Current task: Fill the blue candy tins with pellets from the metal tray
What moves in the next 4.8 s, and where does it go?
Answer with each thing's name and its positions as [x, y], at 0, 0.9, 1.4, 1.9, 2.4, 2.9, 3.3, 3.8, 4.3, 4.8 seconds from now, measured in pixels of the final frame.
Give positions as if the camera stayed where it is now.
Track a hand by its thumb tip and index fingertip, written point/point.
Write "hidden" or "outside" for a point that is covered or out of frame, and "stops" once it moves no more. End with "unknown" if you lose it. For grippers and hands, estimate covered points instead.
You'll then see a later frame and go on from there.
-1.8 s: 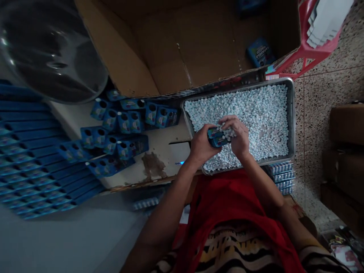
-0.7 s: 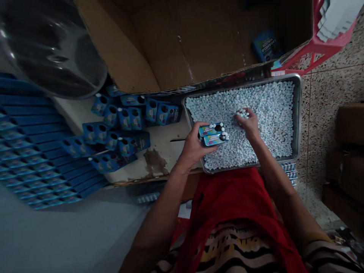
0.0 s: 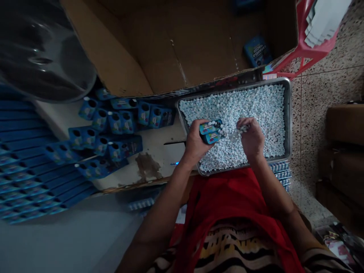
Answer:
pair of blue candy tins: [211, 132] [214, 144] [214, 139] [205, 140] [198, 143] [211, 140] [206, 142] [203, 141] [192, 142] [201, 138]
left hand: [215, 141]/[208, 123] [209, 151]/[211, 137] [215, 147]/[210, 131] [214, 150]/[202, 130] [207, 155]/[195, 135] [210, 150]/[207, 134] [213, 154]/[205, 133] [211, 155]/[200, 131] [201, 158]/[188, 133] [207, 147]/[196, 129]
right hand: [252, 117]/[243, 127] [241, 117]/[235, 122] [211, 124]/[209, 130] [228, 132]/[219, 124] [221, 121]/[226, 124] [216, 110]/[215, 129] [247, 106]/[244, 117] [245, 130]/[248, 127] [224, 133]/[227, 129] [224, 139]/[226, 137]

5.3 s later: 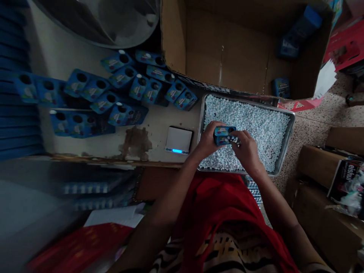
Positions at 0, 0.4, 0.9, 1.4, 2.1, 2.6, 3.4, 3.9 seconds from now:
pair of blue candy tins: [225, 136] [225, 138] [227, 137] [211, 142] [218, 140] [222, 141] [221, 139] [217, 138]
left hand: [226, 143]/[225, 127] [226, 150]/[225, 131] [229, 151]/[227, 130] [214, 157]/[211, 134] [220, 152]/[220, 132] [223, 157]/[223, 133] [226, 153]/[222, 130] [222, 152]/[216, 130]
right hand: [234, 142]/[227, 134] [236, 140]/[232, 129] [251, 137]/[251, 130] [234, 144]/[232, 141] [240, 143]/[240, 141] [246, 146]/[243, 143] [234, 147]/[222, 145] [238, 133]/[236, 132]

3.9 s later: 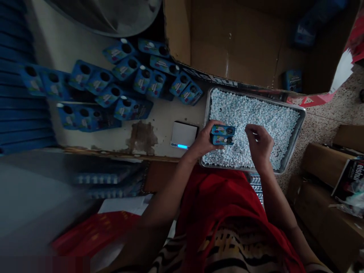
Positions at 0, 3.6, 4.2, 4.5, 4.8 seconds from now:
pair of blue candy tins: [223, 135] [154, 111] stops
blue candy tin: [324, 11] [225, 78] [231, 128] [225, 123] [219, 118]
blue candy tin: [293, 80] [283, 103] [236, 140] [226, 134] [217, 129]
left hand: [228, 149]/[222, 127] [232, 87]/[225, 79] [243, 140]/[231, 127] unknown
right hand: [246, 130]/[243, 130] [292, 109]/[292, 102] [239, 148]/[240, 143] [256, 132]/[255, 131] [266, 129]/[271, 121]

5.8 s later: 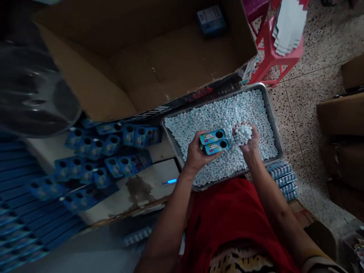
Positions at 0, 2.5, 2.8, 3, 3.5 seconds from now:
blue candy tin: [212, 137] [203, 151] [198, 144] [197, 145] [193, 151]
blue candy tin: [216, 147] [208, 157] [204, 153] [202, 153] [199, 156]
left hand: [223, 153]/[211, 134] [210, 164]/[198, 150] [205, 158]/[189, 141] [203, 159]/[184, 141] [199, 159]/[184, 149]
right hand: [246, 122]/[243, 125] [198, 133]/[192, 145] [212, 149]/[202, 143] [216, 126]/[220, 112] [203, 132]/[207, 136]

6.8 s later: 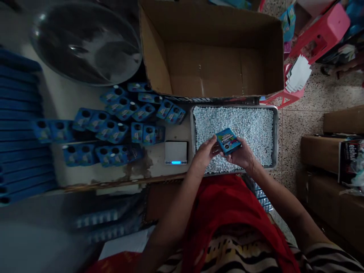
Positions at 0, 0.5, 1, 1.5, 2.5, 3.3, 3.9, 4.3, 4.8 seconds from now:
blue candy tin: [227, 141] [214, 156] [222, 144] [229, 139] [229, 139] [226, 140] [206, 134] [209, 138] [216, 141]
left hand: [213, 135]/[216, 137] [217, 164]/[214, 156] [229, 147]/[219, 135] [232, 145]/[228, 137] [227, 143]/[229, 136] [226, 144]/[227, 137] [208, 140]/[205, 132] [209, 144]/[209, 136] [218, 144]/[218, 137]
right hand: [233, 136]/[223, 140] [231, 154]/[231, 155] [239, 143]/[240, 135] [250, 130]/[248, 136] [263, 124]/[249, 135] [251, 132]/[238, 138] [223, 134]/[227, 127] [239, 122]/[231, 130] [248, 122]/[231, 133]

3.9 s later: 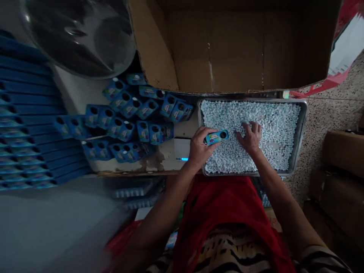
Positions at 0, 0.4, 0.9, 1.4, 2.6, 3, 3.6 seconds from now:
blue candy tin: [216, 137] [221, 141] [227, 147] [229, 145] [211, 150] [150, 184] [144, 161]
left hand: [218, 141]/[216, 132] [220, 145]/[221, 136] [230, 147]/[230, 139] [231, 147]/[229, 138] [218, 150]/[211, 141] [164, 171]/[150, 173] [181, 149]/[171, 148]
right hand: [236, 131]/[242, 123] [257, 127]/[247, 134] [271, 134]/[247, 144] [269, 132]/[267, 132] [268, 141]/[265, 139] [258, 154]/[259, 151] [264, 160]/[262, 158]

